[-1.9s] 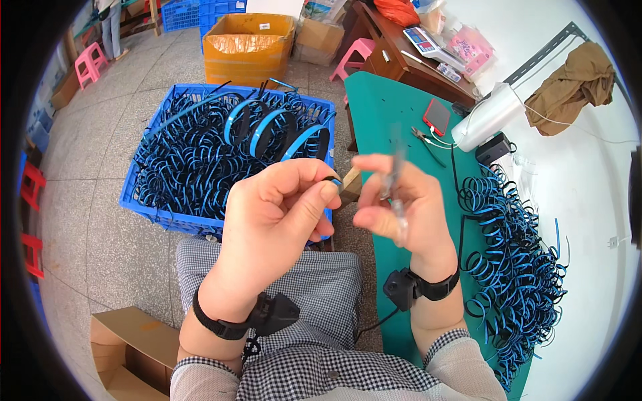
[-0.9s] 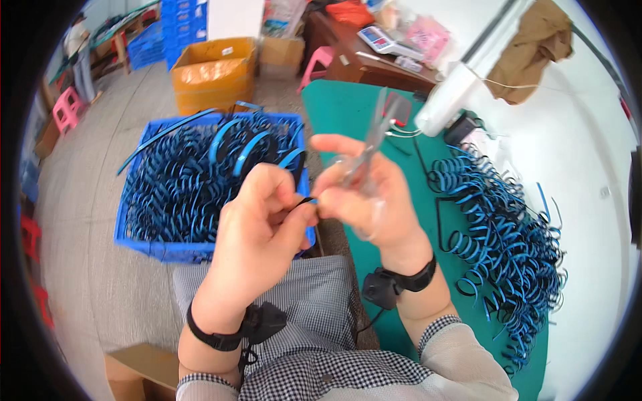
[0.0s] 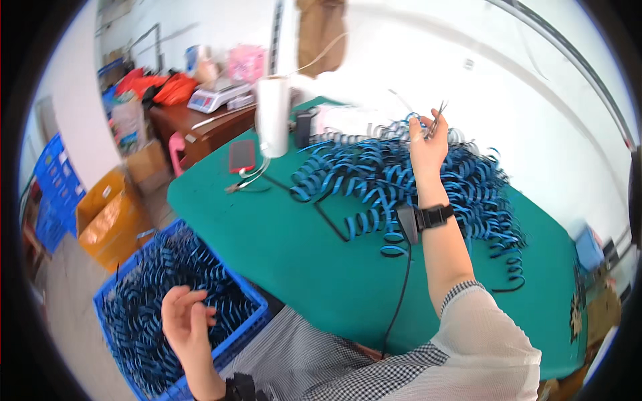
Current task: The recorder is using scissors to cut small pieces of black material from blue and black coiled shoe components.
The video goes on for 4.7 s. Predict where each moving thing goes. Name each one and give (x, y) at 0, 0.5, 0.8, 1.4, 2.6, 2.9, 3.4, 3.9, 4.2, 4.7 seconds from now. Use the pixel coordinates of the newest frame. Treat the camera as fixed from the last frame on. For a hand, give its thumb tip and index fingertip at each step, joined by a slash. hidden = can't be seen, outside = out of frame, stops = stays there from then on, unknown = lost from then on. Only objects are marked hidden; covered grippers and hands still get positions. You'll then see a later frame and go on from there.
scissors with clear handles: (435, 120) (194, 267) (202, 264) (204, 250) (200, 254) (199, 258) (199, 262) (195, 249) (193, 240) (184, 261)
blue and black coiled strip: hidden hidden hidden hidden hidden hidden (158, 263) (158, 282) (169, 274) (172, 279)
left hand: (196, 305)/(184, 288) (185, 327)/(185, 326) (202, 328)/(203, 329) (212, 269)/(217, 256) (170, 333)/(168, 336) (148, 337)/(144, 338) (130, 322)/(132, 325) (150, 299)/(151, 295) (158, 291)/(166, 289) (152, 295)/(153, 291)
right hand: (409, 121)/(430, 113) (192, 283)/(190, 268) (198, 285)/(195, 260) (199, 273)/(200, 252) (197, 274)/(196, 258) (195, 275)/(195, 261) (197, 278)/(198, 265) (189, 268)/(188, 254) (183, 263)/(176, 238) (183, 275)/(173, 258)

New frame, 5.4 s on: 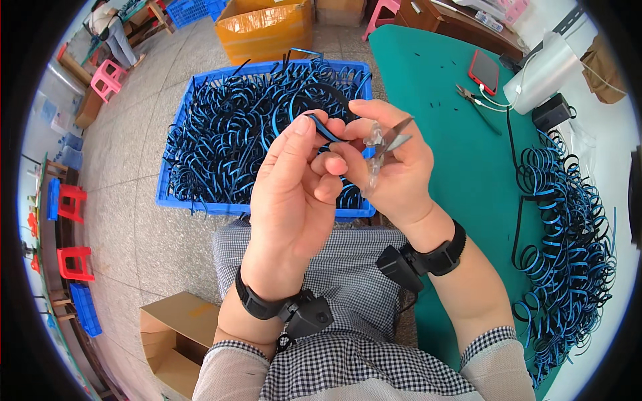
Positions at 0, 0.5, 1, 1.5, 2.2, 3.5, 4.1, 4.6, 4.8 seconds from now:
scissors with clear handles: (382, 148) (395, 149) (340, 151) (562, 104) (621, 227) (385, 130) (396, 117) (378, 127) (392, 122)
blue and black coiled strip: (306, 115) (278, 126) (333, 116) (519, 114) hidden hidden hidden hidden hidden
blue and black coiled strip: hidden hidden hidden hidden hidden hidden (294, 103) (296, 140) (311, 129)
left hand: (297, 121)/(319, 120) (300, 131)/(336, 140) (300, 118)/(317, 114) (315, 199)/(326, 175) (317, 195)/(321, 186) (336, 188)/(339, 176) (287, 120)/(296, 120) (319, 172)/(299, 153) (323, 195)/(287, 136)
right hand: (336, 151)/(351, 106) (334, 165)/(355, 112) (337, 148)/(344, 117) (548, 123)/(566, 114) (615, 218)/(628, 221) (376, 150)/(386, 125) (369, 129)/(379, 101) (341, 150)/(347, 107) (348, 140)/(364, 93)

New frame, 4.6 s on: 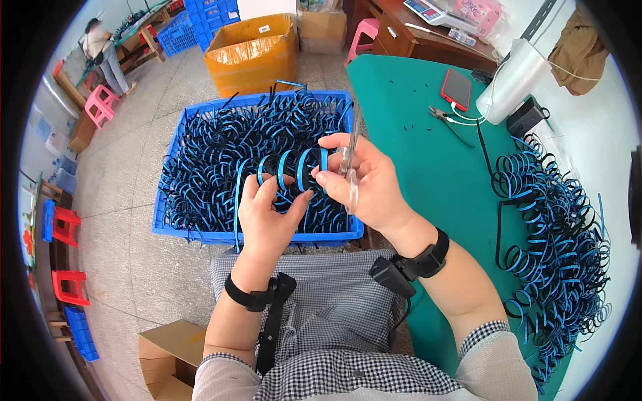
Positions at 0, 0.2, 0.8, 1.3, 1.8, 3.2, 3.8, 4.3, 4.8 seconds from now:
scissors with clear handles: (352, 155) (364, 150) (337, 189) (359, 207) (350, 185) (322, 194) (326, 190) (329, 195) (352, 169)
blue and black coiled strip: (284, 170) (293, 160) (307, 152) (296, 166) (259, 147) (243, 125) (246, 124) (255, 119) (251, 129)
left hand: (306, 198)/(287, 182) (310, 217)/(276, 167) (305, 175)/(312, 166) (298, 174)/(315, 162) (275, 178)/(290, 164) (284, 186)/(285, 176) (291, 195)/(290, 181) (290, 204)/(287, 194) (292, 182)/(290, 171)
right hand: (321, 177)/(325, 139) (327, 169)/(338, 127) (314, 199)/(323, 133) (315, 198)/(326, 144) (322, 187)/(328, 136) (310, 235)/(298, 179) (319, 211)/(304, 164) (322, 231)/(307, 177) (325, 208)/(319, 159)

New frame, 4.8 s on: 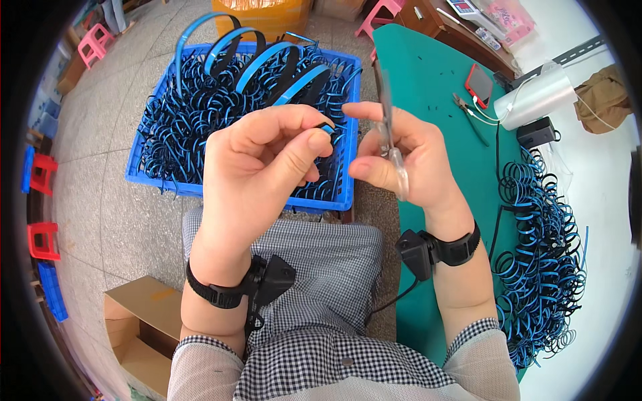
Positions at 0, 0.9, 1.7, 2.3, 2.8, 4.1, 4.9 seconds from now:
scissors with clear handles: (390, 135) (316, 167) (600, 301) (348, 104) (427, 111) (348, 135) (358, 168)
blue and black coiled strip: (261, 68) (401, 186) (584, 342) hidden hidden hidden hidden
blue and black coiled strip: hidden hidden hidden hidden (323, 122) (291, 129) (276, 106)
left hand: (322, 135)/(320, 120) (279, 118)/(304, 129) (361, 176)/(364, 160) (270, 140)/(270, 144) (327, 119)/(327, 119) (283, 120)/(289, 105) (265, 128)/(291, 121)
right hand: (349, 175)/(350, 114) (324, 198)/(350, 92) (594, 293)/(603, 305) (333, 122)/(351, 95) (388, 113)/(409, 97) (316, 149)/(325, 98) (319, 163)/(326, 133)

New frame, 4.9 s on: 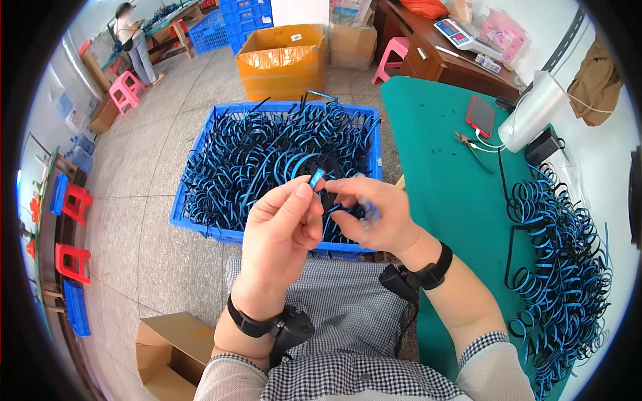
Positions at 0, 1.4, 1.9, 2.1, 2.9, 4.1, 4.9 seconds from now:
scissors with clear handles: (369, 211) (394, 155) (398, 168) (359, 195) (335, 217) (400, 159) (382, 190)
blue and black coiled strip: (306, 170) (300, 162) (291, 145) (267, 147) (247, 146) (286, 149) (290, 160)
left hand: (300, 187)/(317, 181) (342, 202)/(347, 201) (326, 210)/(326, 214) (296, 198)/(305, 206) (311, 218)/(302, 212) (344, 212)/(336, 202) (340, 220)/(336, 210)
right hand: (341, 210)/(342, 188) (362, 197)/(347, 158) (354, 217)/(343, 157) (338, 230)/(333, 174) (329, 248)/(321, 190) (357, 201)/(351, 147) (359, 212)/(350, 153)

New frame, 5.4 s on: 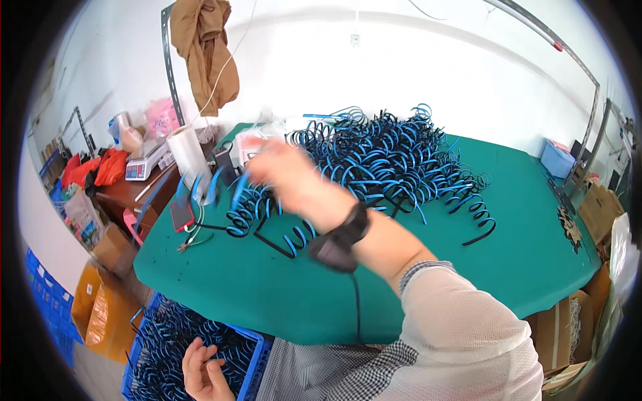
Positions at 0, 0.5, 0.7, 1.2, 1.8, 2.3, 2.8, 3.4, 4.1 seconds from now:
scissors with clear handles: (259, 155) (356, 115) (219, 188) (179, 328) (177, 302) (176, 300) (173, 308) (164, 321) (166, 350)
blue and black coiled strip: hidden hidden hidden hidden (150, 316) (163, 322) (184, 375) (164, 376) (157, 366)
left hand: (210, 360)/(203, 347) (204, 362)/(204, 355) (194, 361)/(194, 355) (194, 389)/(197, 391) (165, 323)/(156, 321) (176, 330)/(177, 333) (187, 381)/(193, 378) (176, 388)/(185, 387) (188, 397)/(167, 393)
right hand: (254, 172)/(245, 149) (341, 115)/(361, 104) (214, 198)/(222, 177) (189, 341)/(182, 327) (181, 325)/(175, 307) (179, 324)/(174, 307) (173, 325)/(167, 312) (166, 339)/(159, 329) (167, 360)/(155, 350)

